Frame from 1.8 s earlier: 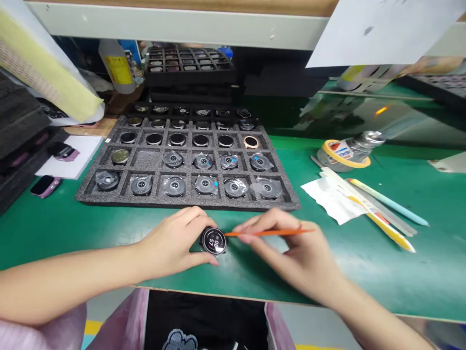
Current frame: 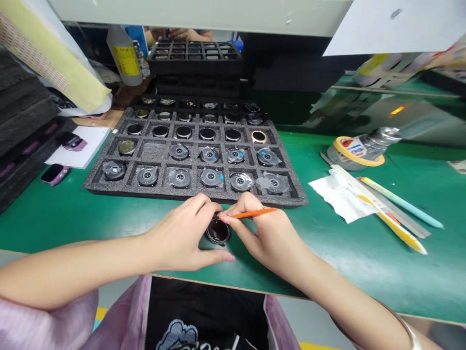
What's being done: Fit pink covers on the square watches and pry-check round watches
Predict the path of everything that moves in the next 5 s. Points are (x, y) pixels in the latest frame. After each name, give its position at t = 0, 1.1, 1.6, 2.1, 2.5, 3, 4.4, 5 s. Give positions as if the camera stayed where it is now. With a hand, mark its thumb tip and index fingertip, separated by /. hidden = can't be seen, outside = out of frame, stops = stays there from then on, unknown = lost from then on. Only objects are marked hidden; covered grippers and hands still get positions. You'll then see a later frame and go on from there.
orange plastic pry tool: (248, 214) (254, 218) (241, 210) (249, 212) (242, 206) (266, 208) (261, 244) (266, 240)
left hand: (227, 251)/(221, 219) (217, 240)/(216, 208) (217, 241)/(216, 213) (217, 240)/(216, 213) (217, 239)/(216, 214) (215, 241)/(214, 214) (214, 241)/(212, 222) (215, 244)/(210, 222)
right hand: (227, 215)/(228, 222) (227, 214)/(229, 223) (227, 213)/(231, 224) (226, 212)/(232, 221) (225, 211)/(230, 221) (237, 207)/(246, 214) (233, 234)/(238, 251) (234, 224)/(237, 239)

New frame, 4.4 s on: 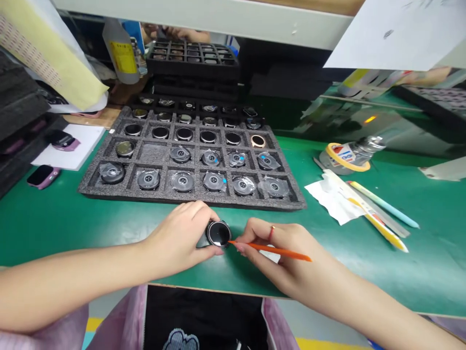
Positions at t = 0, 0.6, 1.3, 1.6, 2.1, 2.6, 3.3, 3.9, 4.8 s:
orange plastic pry tool: (270, 250) (275, 245) (271, 237) (272, 241) (276, 240) (422, 146) (431, 141) (267, 251) (265, 236)
right hand: (241, 239)/(247, 257) (240, 229)/(245, 245) (237, 228)/(246, 242) (238, 229)/(248, 244) (240, 228)/(247, 243) (351, 143)/(350, 148) (364, 146)/(372, 151) (242, 238)/(250, 252) (237, 226)/(246, 240)

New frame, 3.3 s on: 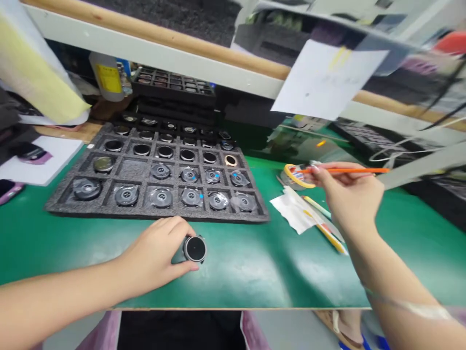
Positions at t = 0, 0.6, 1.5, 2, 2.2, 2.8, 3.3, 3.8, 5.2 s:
orange plastic pry tool: (342, 170) (235, 263) (234, 249) (224, 241) (232, 244) (234, 243) (220, 235) (239, 251) (237, 243)
left hand: (193, 262)/(193, 243) (197, 267)/(193, 245) (197, 269)/(193, 243) (196, 269)/(192, 242) (197, 270)/(192, 242) (197, 271)/(193, 241) (197, 269)/(192, 242) stops
right hand: (305, 172)/(310, 175) (215, 252)/(221, 265) (210, 241)/(219, 255) (211, 240)/(219, 254) (211, 239)/(219, 253) (208, 238)/(221, 251) (205, 238)/(218, 247) (214, 243)/(224, 258) (219, 249)/(218, 251)

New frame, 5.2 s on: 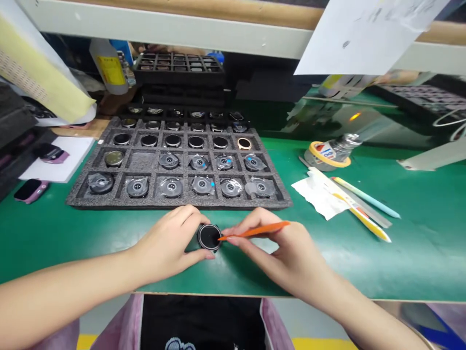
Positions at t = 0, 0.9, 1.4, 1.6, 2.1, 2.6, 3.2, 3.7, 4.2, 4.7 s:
orange plastic pry tool: (254, 231) (245, 226) (246, 219) (252, 227) (252, 217) (252, 219) (253, 223) (267, 230) (251, 262) (254, 223)
right hand: (233, 237)/(233, 239) (229, 231)/(230, 242) (224, 226)/(226, 236) (225, 227)/(228, 236) (224, 228)/(231, 236) (225, 230)/(231, 239) (224, 231)/(232, 241) (235, 227)/(239, 236) (232, 246)/(231, 256) (224, 224)/(229, 235)

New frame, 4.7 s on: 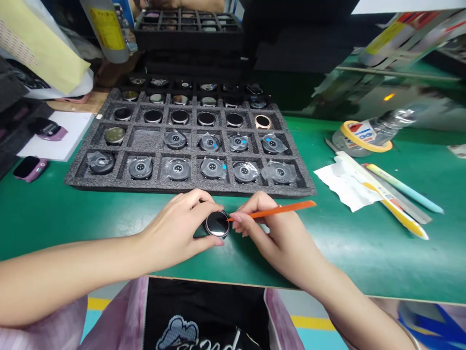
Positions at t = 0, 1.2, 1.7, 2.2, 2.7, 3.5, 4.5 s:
orange plastic pry tool: (272, 211) (267, 209) (265, 217) (272, 209) (271, 209) (266, 203) (375, 191)
right hand: (235, 211)/(241, 223) (232, 217)/(238, 228) (231, 221)/(234, 234) (233, 215)/(240, 227) (231, 216)/(240, 228) (230, 211)/(238, 223) (307, 174)/(295, 177)

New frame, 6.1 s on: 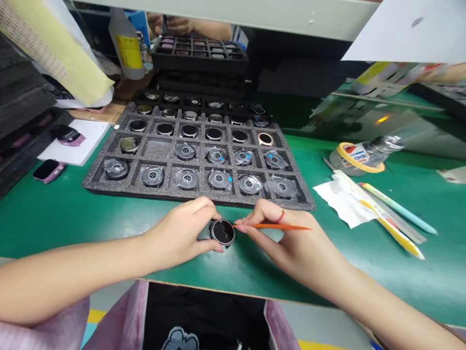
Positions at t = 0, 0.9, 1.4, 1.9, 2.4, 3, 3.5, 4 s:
round black smartwatch: (223, 232) (229, 235) stops
orange plastic pry tool: (272, 227) (275, 218) (268, 223) (273, 246) (275, 243) (274, 212) stops
left hand: (223, 249)/(220, 225) (220, 246)/(217, 226) (235, 258)/(230, 227) (233, 256)/(230, 225) (234, 256)/(231, 225) (233, 253)/(236, 225) stops
right hand: (241, 225)/(248, 236) (241, 216)/(246, 223) (239, 224)/(246, 233) (241, 241)/(246, 257) (241, 240)/(246, 255) (250, 223)/(254, 229) (246, 230)/(252, 238) (247, 225)/(254, 235)

